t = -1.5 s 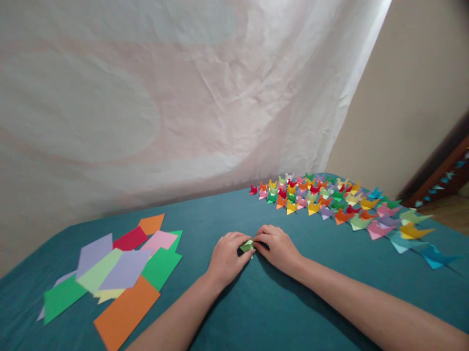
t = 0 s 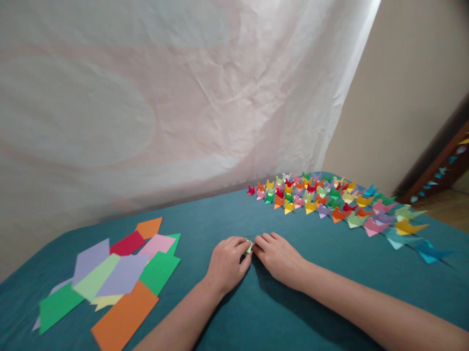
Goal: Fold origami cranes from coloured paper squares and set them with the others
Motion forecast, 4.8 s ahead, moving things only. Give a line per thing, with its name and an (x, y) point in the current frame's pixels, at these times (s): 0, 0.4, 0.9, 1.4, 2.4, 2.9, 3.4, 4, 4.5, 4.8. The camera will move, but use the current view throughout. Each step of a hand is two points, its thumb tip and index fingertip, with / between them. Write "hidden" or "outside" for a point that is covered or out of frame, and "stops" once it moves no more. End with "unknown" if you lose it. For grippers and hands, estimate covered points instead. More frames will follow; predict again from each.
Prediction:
right hand: (258, 254)/(255, 252) (259, 257)/(256, 254) (261, 256)/(256, 254) (253, 245)/(250, 245) (251, 248)/(252, 248) (251, 247)/(256, 250) (260, 244)/(252, 245) (262, 247)/(250, 247) (259, 248)/(251, 247) (258, 247)/(250, 247)

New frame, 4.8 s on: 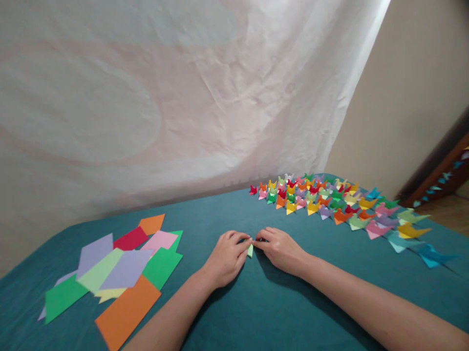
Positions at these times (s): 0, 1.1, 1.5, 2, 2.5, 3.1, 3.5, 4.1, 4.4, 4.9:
right hand: (260, 246)/(252, 246) (260, 246)/(253, 251) (257, 256)/(256, 259) (260, 256)/(253, 261) (261, 248)/(249, 251) (258, 246)/(256, 248) (256, 259)/(256, 261) (255, 261)/(253, 266) (264, 245)/(252, 245) (256, 248)/(253, 250)

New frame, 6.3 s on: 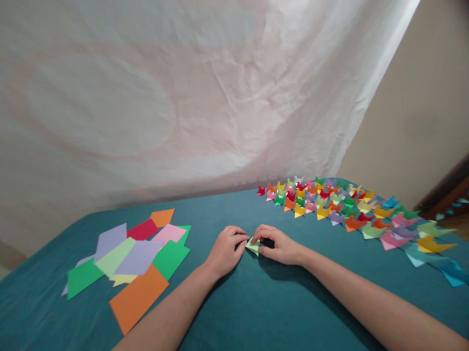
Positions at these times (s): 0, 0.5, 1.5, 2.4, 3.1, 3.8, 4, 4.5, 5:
right hand: (262, 250)/(253, 246) (258, 239)/(256, 241) (256, 237)/(255, 242) stops

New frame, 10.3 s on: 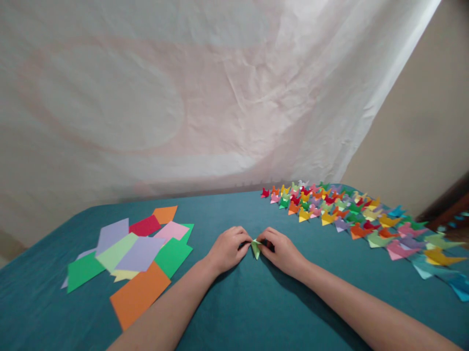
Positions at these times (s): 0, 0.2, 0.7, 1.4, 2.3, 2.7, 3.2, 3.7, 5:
left hand: (249, 245)/(255, 244) (250, 245)/(254, 245) (253, 245)/(250, 247) (243, 246)/(256, 246) (242, 243)/(256, 244) (242, 245)/(257, 245) (245, 248)/(256, 247) (247, 251)/(256, 249) (240, 276)/(255, 273)
right hand: (261, 246)/(258, 246) (261, 246)/(258, 247) (264, 249)/(255, 248) (268, 250)/(253, 248) (263, 253)/(254, 248) (261, 255)/(253, 251) (262, 256)/(254, 251) (266, 258)/(255, 255) (265, 259)/(256, 254)

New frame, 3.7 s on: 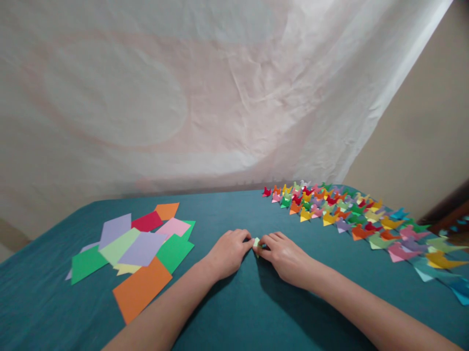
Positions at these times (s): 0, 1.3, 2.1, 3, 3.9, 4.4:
left hand: (248, 249)/(256, 247) (241, 273)/(256, 270) (244, 249)/(258, 243) (245, 251)/(258, 244) (251, 256)/(264, 248) (252, 262)/(264, 250)
right hand: (266, 256)/(256, 253) (265, 257)/(257, 252) (266, 256)/(257, 251) (272, 270)/(254, 256) (286, 267)/(262, 268) (282, 255)/(265, 248)

